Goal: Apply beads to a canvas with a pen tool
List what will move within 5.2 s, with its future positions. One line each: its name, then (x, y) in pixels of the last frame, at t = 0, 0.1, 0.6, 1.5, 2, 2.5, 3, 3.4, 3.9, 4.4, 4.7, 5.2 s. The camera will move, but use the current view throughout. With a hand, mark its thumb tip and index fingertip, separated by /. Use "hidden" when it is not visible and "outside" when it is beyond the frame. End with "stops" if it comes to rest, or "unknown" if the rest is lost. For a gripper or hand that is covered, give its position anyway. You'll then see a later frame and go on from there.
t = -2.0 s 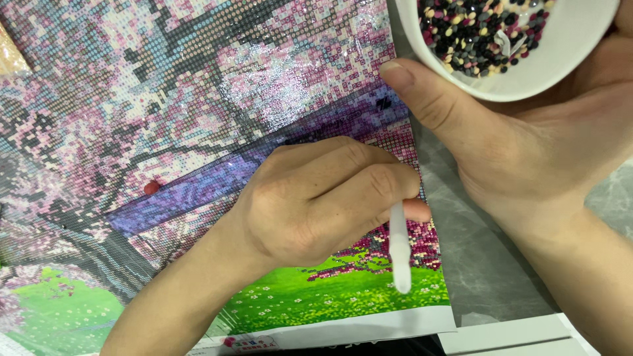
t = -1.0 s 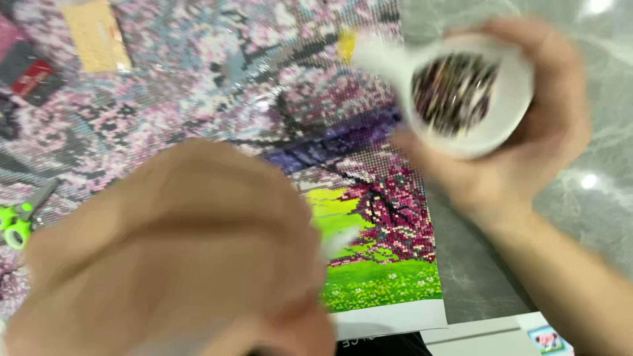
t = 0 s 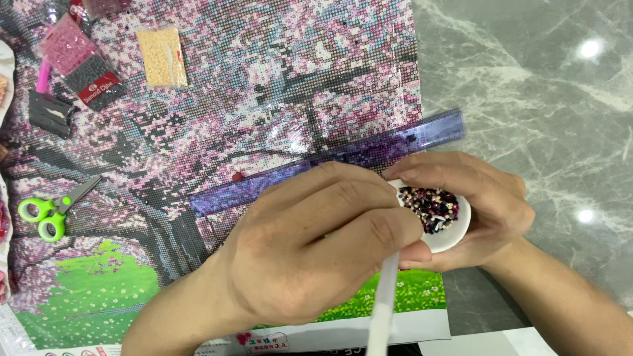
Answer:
white diamond painting pen: (388, 282) (394, 282) (403, 273) (335, 189) (397, 266) (396, 269) (404, 271) (412, 271) (331, 167) (381, 225) (393, 211) (402, 225)
white ceramic scoop dish of beads: (423, 213) (423, 215) (422, 217) (422, 209) (424, 214) (422, 214) (423, 214) (423, 213) (421, 204) (468, 103) (476, 94) (481, 99)
left hand: (424, 244)/(414, 230) (429, 241)/(417, 228) (430, 233)/(420, 220) (415, 224)/(397, 213) (435, 220)/(416, 209) (438, 221)/(416, 211) (435, 225)/(416, 217) (431, 217)/(418, 219) (413, 225)/(399, 214) (421, 215)/(415, 200) (419, 204)/(411, 181) (425, 196)/(412, 181)
right hand: (391, 256)/(409, 175) (389, 253)/(409, 175) (383, 244)/(407, 175) (383, 240)/(414, 168) (378, 249)/(408, 174) (379, 251)/(407, 177) (383, 250)/(405, 175) (385, 236)/(407, 173) (394, 239)/(415, 164) (414, 129)/(489, 62) (423, 123)/(496, 54) (424, 124)/(478, 84)

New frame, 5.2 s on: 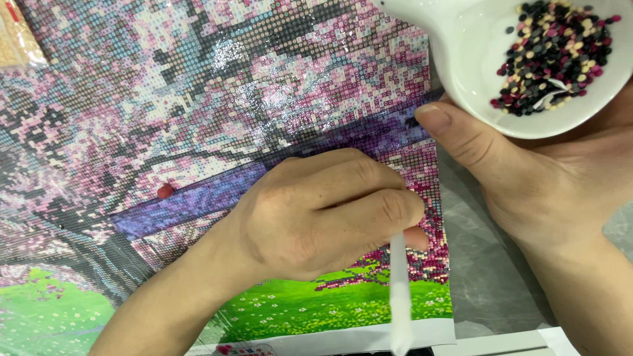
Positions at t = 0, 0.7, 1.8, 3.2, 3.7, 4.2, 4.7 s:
white diamond painting pen: (399, 277) (424, 285) (415, 266) outside outside hidden hidden
white ceramic scoop dish of beads: (529, 54) (520, 63) (515, 53) (441, 291) (422, 255) (446, 302) (441, 311)
left hand: (435, 230)/(414, 207) (439, 234)/(431, 214) (447, 241)/(427, 225) unknown
right hand: (433, 96)/(526, 26) (423, 93)/(488, 62) (416, 93)/(547, 15) (400, 299)/(427, 220) (378, 317)/(407, 194) (421, 354)/(428, 233) (422, 301)/(421, 248)

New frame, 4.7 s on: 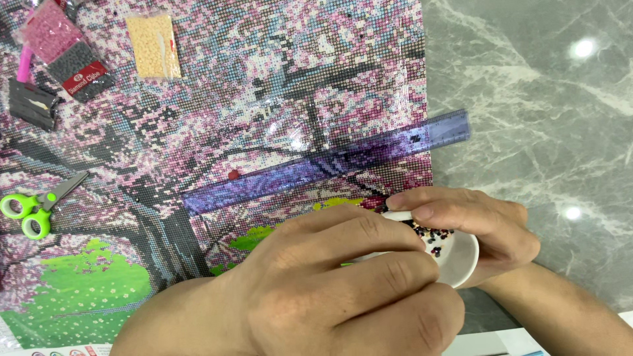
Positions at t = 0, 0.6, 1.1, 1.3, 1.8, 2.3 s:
white diamond painting pen: (413, 345) (433, 348) (399, 327) (398, 270) (397, 198) (424, 230)
white ceramic scoop dish of beads: (435, 249) (432, 247) (431, 240) (439, 185) (503, 90) (493, 94)
left hand: (437, 294)/(431, 313) (433, 284)/(426, 300) (419, 278)/(444, 292) (420, 288)/(438, 274) (439, 192)/(449, 186) (444, 196)/(446, 196)
right hand: (422, 242)/(422, 209) (416, 237)/(418, 206) (413, 257)/(418, 201) (401, 210)/(461, 143) (437, 110)/(535, 51) (429, 113)/(531, 66)

